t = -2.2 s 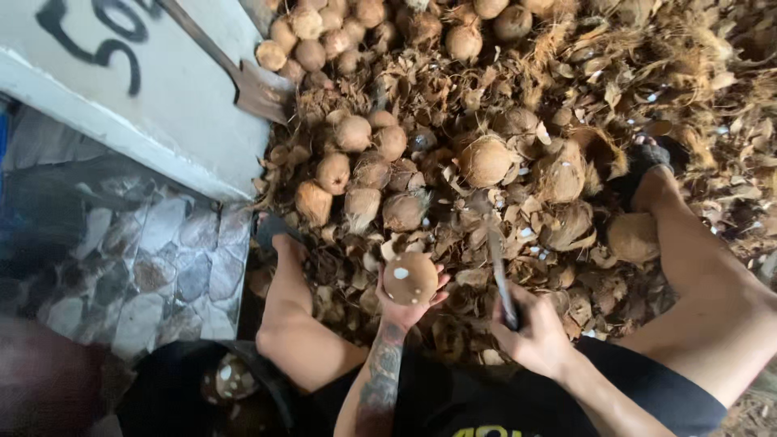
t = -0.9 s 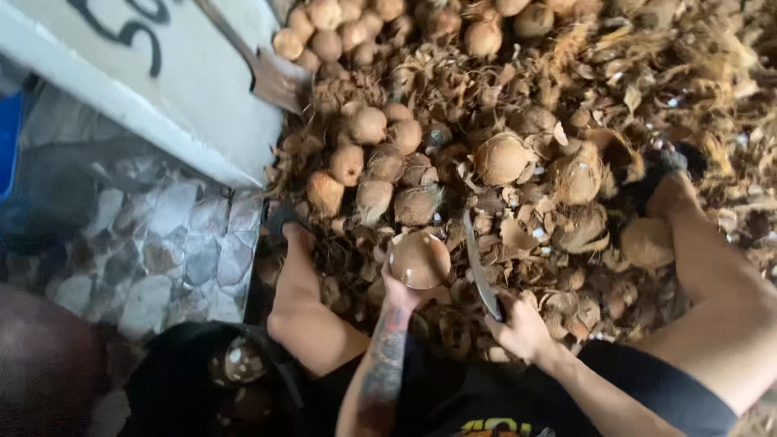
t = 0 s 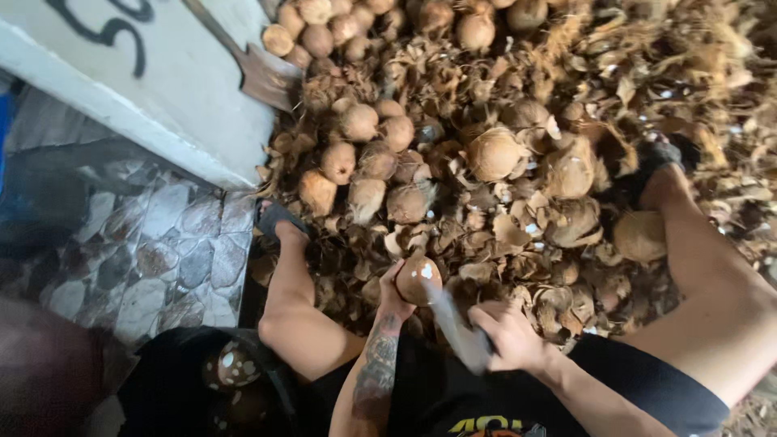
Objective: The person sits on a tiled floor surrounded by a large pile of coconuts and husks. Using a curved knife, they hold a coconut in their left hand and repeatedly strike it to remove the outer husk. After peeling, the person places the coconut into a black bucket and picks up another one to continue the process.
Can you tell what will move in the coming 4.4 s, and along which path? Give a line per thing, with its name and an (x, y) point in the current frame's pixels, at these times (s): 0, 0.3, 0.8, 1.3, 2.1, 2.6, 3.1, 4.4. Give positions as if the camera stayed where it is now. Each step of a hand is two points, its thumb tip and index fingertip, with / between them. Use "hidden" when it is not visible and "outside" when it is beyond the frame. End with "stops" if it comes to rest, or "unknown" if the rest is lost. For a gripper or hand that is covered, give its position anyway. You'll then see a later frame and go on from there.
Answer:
curved knife: (456, 328) (477, 260) (486, 264) (456, 280) hidden hidden hidden (488, 241)
peeled coconut with white spots: (419, 279) (412, 275) (419, 291) (418, 283) (142, 409) (210, 418) (186, 429) (186, 429)
left hand: (401, 261)/(411, 263) (392, 260)/(404, 261) (407, 269)/(418, 272) (400, 260)/(411, 261) outside/(134, 410) outside outside/(149, 436) (359, 154)/(325, 163)
right hand: (474, 347)/(472, 324) (483, 325)/(496, 328) (505, 305)/(507, 297) (467, 284)/(470, 277) (167, 393)/(160, 375) (237, 417)/(239, 393) (186, 387)/(173, 366) (519, 239)/(541, 203)

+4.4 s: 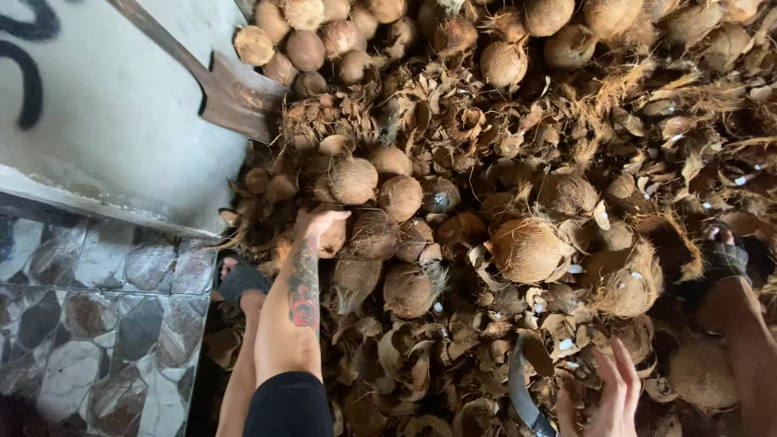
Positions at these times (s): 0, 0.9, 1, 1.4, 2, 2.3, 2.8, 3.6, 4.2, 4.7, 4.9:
curved knife: (521, 386) (508, 357) (505, 358) (505, 365) outside outside outside outside outside outside outside
brown coconut: (325, 232) (365, 357) (371, 373) (375, 396) (392, 389) (399, 388) (403, 392) (410, 397) stops
left hand: (351, 214)/(308, 217) (306, 371)/(355, 328) (303, 399)/(360, 341) (326, 404)/(382, 374) (353, 394)/(383, 366) (367, 398)/(389, 375) (366, 400)/(398, 373) (365, 404)/(397, 374) (374, 395)/(398, 374) stops
right hand: (563, 390)/(599, 351) (497, 399)/(496, 378) (519, 418)/(531, 375) (513, 408)/(534, 381) outside outside outside outside outside outside outside

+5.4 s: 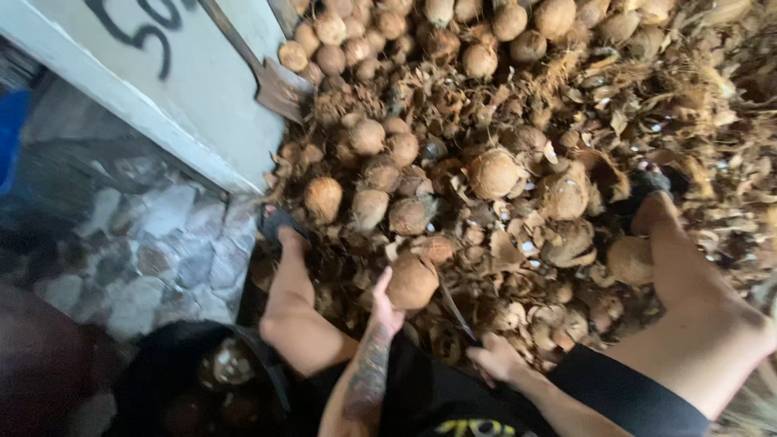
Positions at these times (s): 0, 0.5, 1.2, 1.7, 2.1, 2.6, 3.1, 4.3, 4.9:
curved knife: (453, 308) (456, 301) (445, 316) (457, 300) (526, 288) (482, 272) (453, 308) (448, 308) (458, 309)
right hand: (472, 351)/(486, 369) (469, 337)/(479, 347) (471, 357)/(474, 359) (474, 348)/(473, 341) (479, 349)/(486, 348) (484, 334)/(491, 339) (474, 354)/(474, 345) (473, 347)/(476, 348) (473, 349)/(484, 368)

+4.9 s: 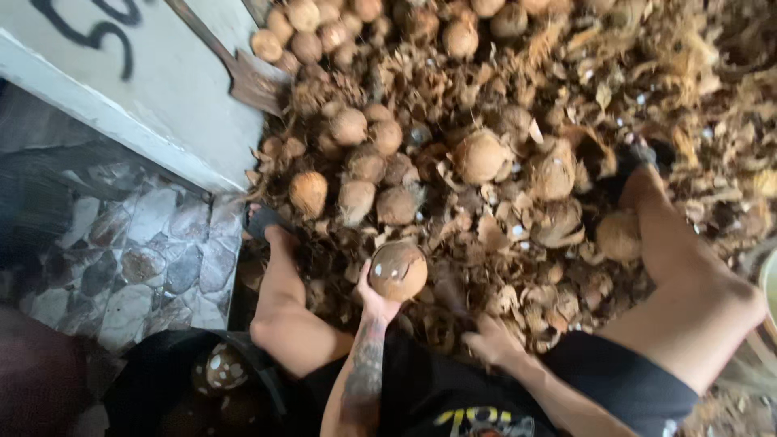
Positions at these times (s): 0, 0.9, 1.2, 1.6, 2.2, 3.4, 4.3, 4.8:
curved knife: (453, 300) (474, 261) (479, 307) (441, 297) (612, 216) (527, 276) (461, 302) (448, 300)
left hand: (367, 261)/(390, 251) (379, 263)/(397, 255) (379, 265)/(394, 254) (381, 259)/(407, 255) (364, 260)/(391, 254) (368, 262)/(396, 253) stops
right hand: (469, 338)/(481, 356) (484, 318)/(495, 325) (481, 333)/(478, 342) (467, 359)/(478, 372) (496, 312)/(499, 318) (493, 314)/(496, 321) (473, 340)/(483, 345) (476, 337)/(475, 342)

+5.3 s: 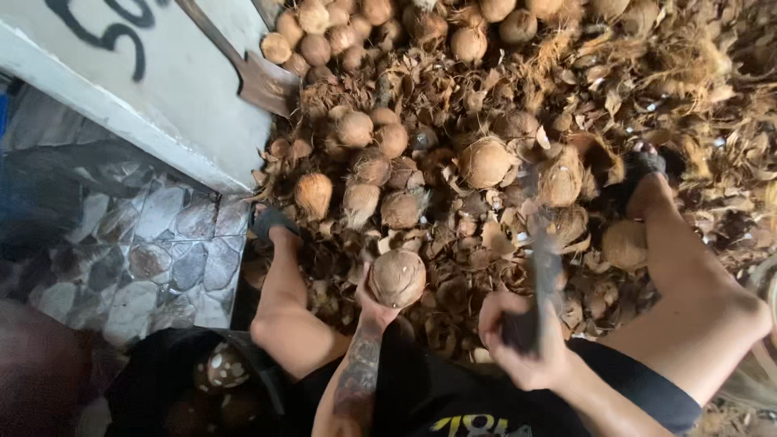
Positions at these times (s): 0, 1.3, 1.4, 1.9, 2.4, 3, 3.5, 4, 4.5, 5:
curved knife: (543, 279) (567, 350) (454, 310) (560, 368) (520, 276) (526, 274) (469, 268) (459, 276) (477, 297) (441, 304)
left hand: (368, 261)/(387, 252) (385, 263)/(407, 260) (386, 261)/(406, 258) (384, 265)/(402, 264) (387, 262)/(406, 261) (380, 260)/(390, 261) (378, 260)/(397, 258) (364, 265)/(391, 256) (369, 266)/(391, 252) (382, 262)/(400, 258)
right hand: (487, 325)/(490, 333) (479, 330)/(479, 334) (480, 341)/(481, 342) (482, 332)/(482, 342) (480, 328)/(480, 333) (484, 324)/(483, 328) (478, 332)/(480, 335) (477, 334)/(484, 347) (482, 336)/(491, 348) (467, 336)/(472, 341)

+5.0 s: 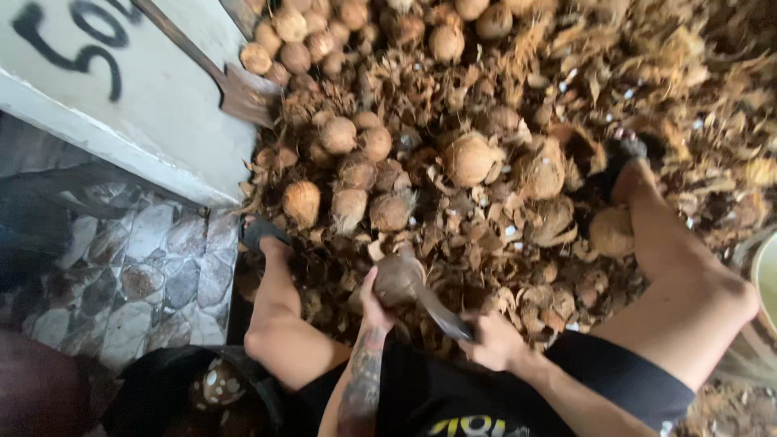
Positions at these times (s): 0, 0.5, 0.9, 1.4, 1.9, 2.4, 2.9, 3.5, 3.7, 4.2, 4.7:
curved knife: (437, 307) (574, 387) (458, 263) (467, 271) (461, 298) (440, 301) (563, 322) (563, 325) (443, 300) (447, 311) (548, 373)
left hand: (377, 268)/(395, 263) (376, 270)/(397, 266) (376, 269)/(390, 268) (357, 284)/(374, 271) (360, 268)/(389, 257) (370, 265)/(392, 263) (377, 266)/(399, 263) (365, 267)/(386, 257) (368, 267)/(387, 258) (367, 268)/(378, 262) (366, 269)/(385, 264)
right hand: (464, 338)/(470, 343) (474, 344)/(474, 351) (475, 327)/(478, 327) (471, 316)/(478, 315) (472, 339)/(482, 351) (466, 344)/(476, 347) (462, 358)/(467, 343) (455, 332)/(465, 340) (457, 340)/(465, 350) (461, 335)/(461, 343) (461, 334)/(460, 333)

